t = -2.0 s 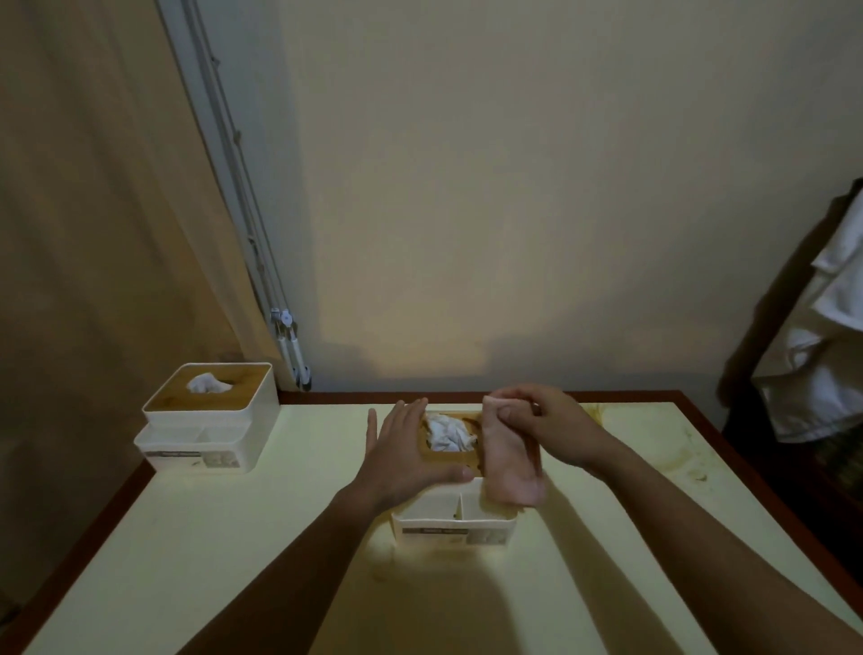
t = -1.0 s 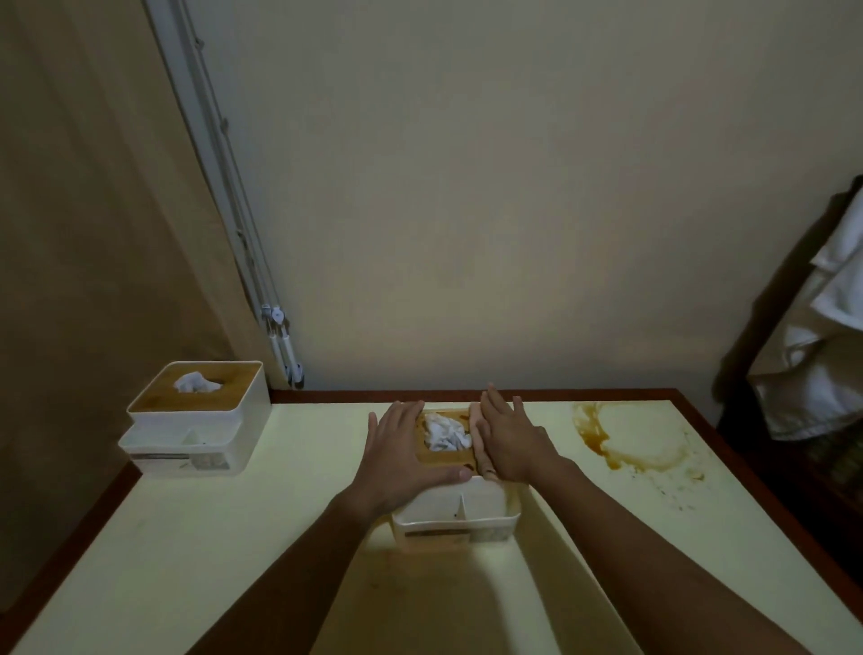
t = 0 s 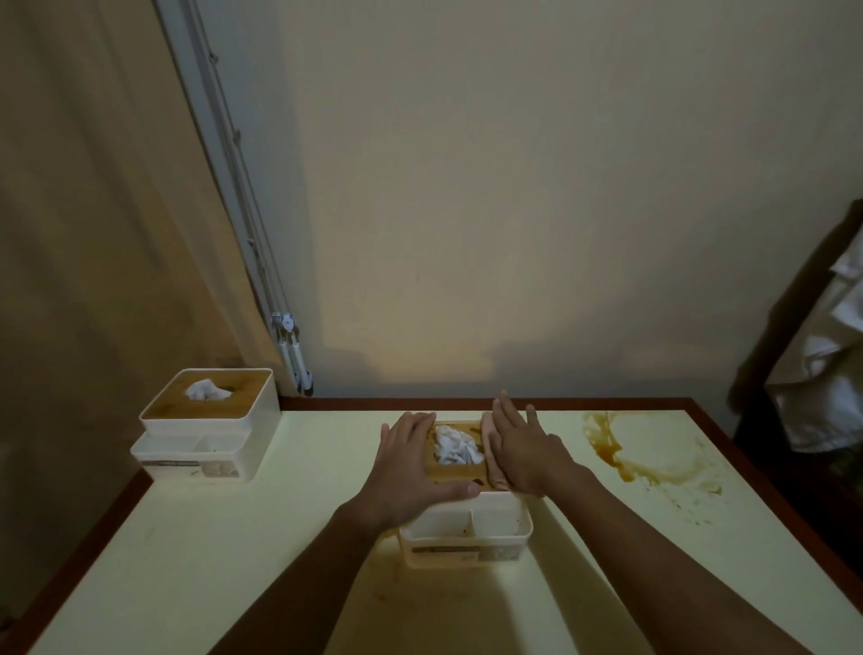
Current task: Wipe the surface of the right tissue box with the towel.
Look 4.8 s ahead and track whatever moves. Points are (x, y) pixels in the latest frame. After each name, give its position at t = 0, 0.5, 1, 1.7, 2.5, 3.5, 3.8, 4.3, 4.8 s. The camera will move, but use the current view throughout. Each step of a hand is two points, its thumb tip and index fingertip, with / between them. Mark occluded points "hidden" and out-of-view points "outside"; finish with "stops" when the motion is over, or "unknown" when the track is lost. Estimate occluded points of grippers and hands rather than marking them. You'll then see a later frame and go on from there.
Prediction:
pink towel: (495, 455) (495, 455) (500, 463) (551, 505) (495, 477) (491, 469) (488, 450) (488, 447) (487, 455)
left hand: (478, 484)/(436, 413) (477, 483)/(436, 412) (476, 488)/(437, 412) (434, 442)/(420, 415) (433, 441)/(430, 411) (442, 449)/(430, 410) stops
right hand: (493, 445)/(500, 402) (491, 440)/(499, 402) (493, 429)/(492, 419) (531, 443)/(529, 472) (504, 465)/(496, 422) (488, 457)/(493, 419) (487, 436)/(491, 404) stops

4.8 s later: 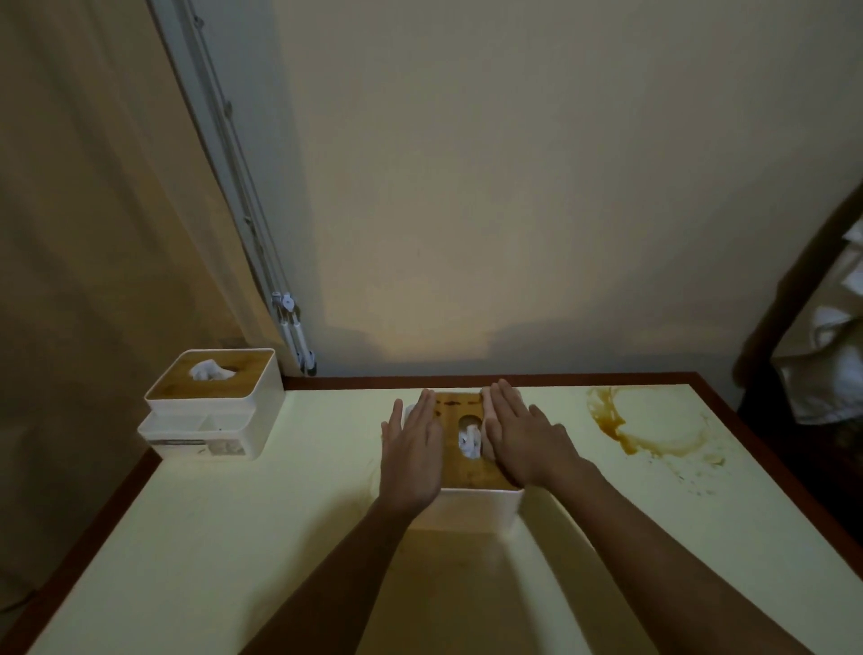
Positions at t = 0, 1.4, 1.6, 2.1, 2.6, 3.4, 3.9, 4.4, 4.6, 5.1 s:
white tissue box with wooden lid: (462, 465) (466, 475) (448, 467) (446, 475) (457, 469) stops
pink towel: (489, 429) (560, 455) (570, 450) (485, 433) (481, 431) (493, 440) (492, 445) (489, 437) (483, 427) (483, 433)
white tissue: (469, 440) (463, 455) (432, 447) (439, 451) (446, 451) (457, 449) stops
left hand: (442, 425)/(437, 396) (495, 502)/(443, 391) (448, 498)/(422, 392) (469, 486)/(439, 402) (452, 432)/(436, 394) (442, 427)/(447, 407) (442, 430)/(449, 410) (444, 432)/(451, 419) (448, 433)/(451, 418) (445, 439)/(445, 423)
right hand: (487, 415)/(494, 384) (554, 414)/(554, 444) (565, 413)/(551, 439) (490, 434)/(489, 399) (480, 440)/(481, 398) (487, 457)/(485, 418) (485, 459)/(484, 421) (482, 446)/(486, 408) (478, 438)/(485, 394) (473, 448)/(482, 407)

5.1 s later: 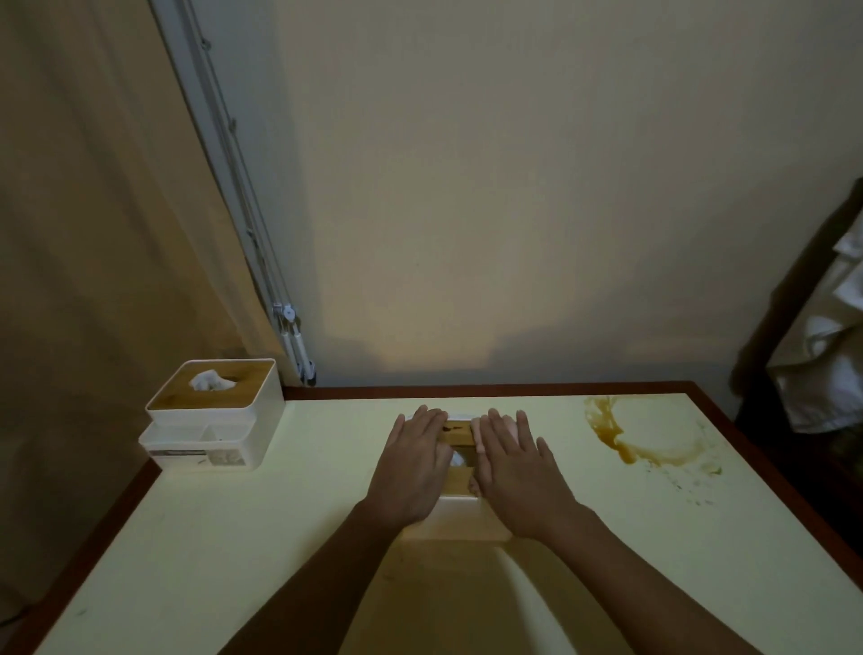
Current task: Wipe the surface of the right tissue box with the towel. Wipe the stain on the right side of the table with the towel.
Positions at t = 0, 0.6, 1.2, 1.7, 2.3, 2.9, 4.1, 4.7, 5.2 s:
pink towel: (483, 443) (510, 423) (553, 497) (482, 432) (472, 441) (470, 461) (469, 462) (494, 468) (553, 394)
white tissue: (457, 459) (453, 453) (449, 448) (439, 452) stops
left hand: (445, 449)/(445, 433) (466, 449)/(456, 401) (421, 438)/(415, 402) (430, 433)/(425, 399) (423, 442)/(423, 403) (432, 453)/(424, 401) (432, 448)/(424, 401) (425, 428)/(425, 406) (545, 450)/(519, 372)
right hand: (473, 458)/(482, 417) (511, 407)/(507, 409) (526, 462)/(518, 483) (469, 444)/(474, 412) (465, 446)/(473, 406) (457, 476)/(467, 429) (455, 485)/(465, 426) (480, 438)/(485, 449) (577, 327)/(532, 350)

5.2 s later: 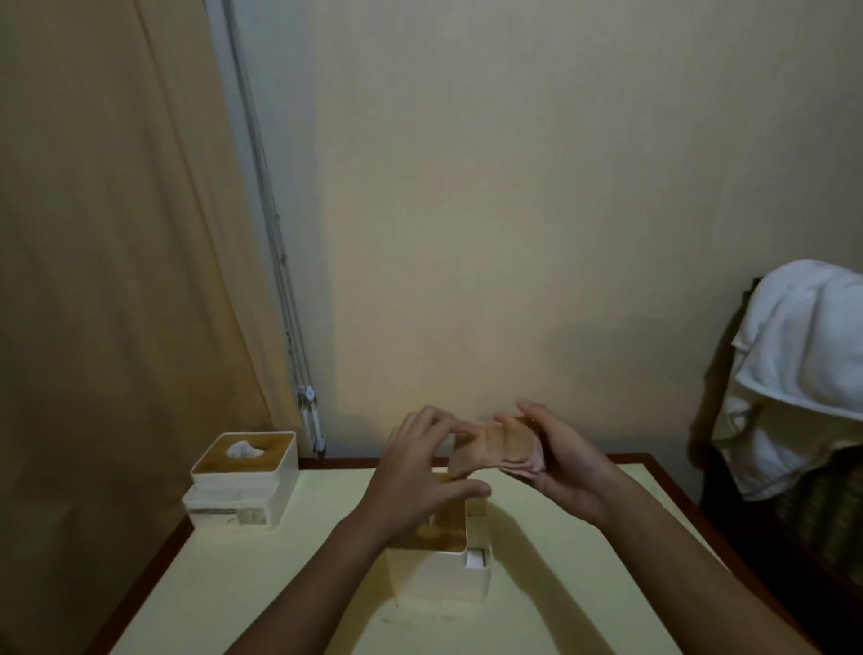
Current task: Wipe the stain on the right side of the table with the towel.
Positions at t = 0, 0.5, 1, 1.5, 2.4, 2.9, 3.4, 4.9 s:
pink towel: (499, 448) (511, 486) (465, 488) (477, 522) (610, 553) (640, 581) (665, 531) (609, 572)
left hand: (492, 484)/(476, 433) (474, 429)/(471, 437) (495, 422)/(486, 412) (499, 473)/(520, 458) (596, 523)/(592, 509) (566, 507)/(564, 497) (535, 503)/(531, 487) (535, 503)/(531, 490)
right hand: (513, 404)/(488, 419) (529, 428)/(498, 461) (473, 510)/(472, 433) (501, 512)/(491, 465) (641, 532)/(650, 542) (623, 567)/(625, 547) (642, 517)/(652, 493) (599, 574)/(585, 535)

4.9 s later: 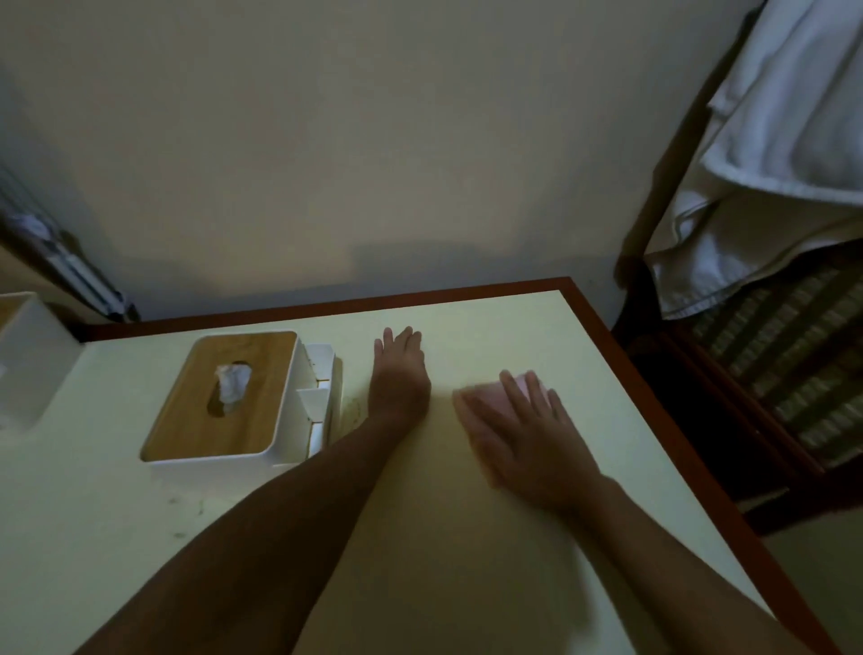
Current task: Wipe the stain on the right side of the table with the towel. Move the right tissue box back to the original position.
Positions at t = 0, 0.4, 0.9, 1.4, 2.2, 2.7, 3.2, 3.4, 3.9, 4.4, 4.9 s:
white tissue box with wooden lid: (243, 412) (243, 412) (243, 412) (264, 402) (426, 319) (546, 303) stops
pink towel: (499, 421) (492, 486) hidden hidden (509, 449) stops
white tissue: (232, 382) (232, 382) (232, 382) (255, 366) (428, 275) (553, 269) (553, 269) (547, 269) (548, 252) stops
left hand: (413, 354)/(413, 337) (411, 345)/(425, 345) (180, 417)/(111, 437) (158, 385)/(184, 389) (353, 293)/(372, 291) (495, 279)/(518, 279) (508, 264)/(500, 254) (516, 267)/(510, 250) (530, 269)/(519, 254) (523, 249)/(524, 256) (518, 247)/(513, 246)
right hand: (478, 436)/(469, 390) (463, 436)/(452, 430) (277, 356)/(282, 323) (316, 333)/(320, 363) (487, 289)/(472, 299) (596, 289)/(577, 281) (578, 260)/(579, 248) (551, 264)/(555, 258) (558, 226)/(554, 230) (547, 267)/(559, 254) (567, 261)/(570, 236)

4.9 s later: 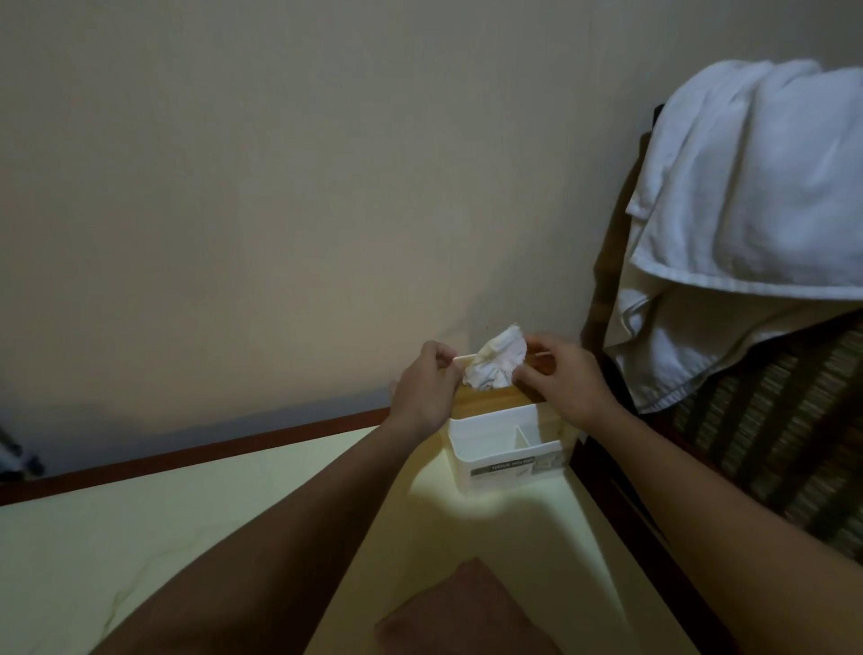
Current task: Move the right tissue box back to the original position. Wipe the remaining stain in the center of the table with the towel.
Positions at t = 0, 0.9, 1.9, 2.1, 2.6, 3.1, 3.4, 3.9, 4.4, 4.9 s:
pink towel: (465, 616) (479, 638) outside outside (307, 615) (175, 559) (72, 637) outside outside outside
left hand: (461, 360)/(457, 359) outside/(292, 625) outside outside outside outside outside outside outside outside
right hand: (517, 370)/(517, 342) outside/(435, 594) outside outside/(242, 603) (231, 620)/(287, 548) (83, 589)/(151, 509) outside/(37, 604) outside outside outside

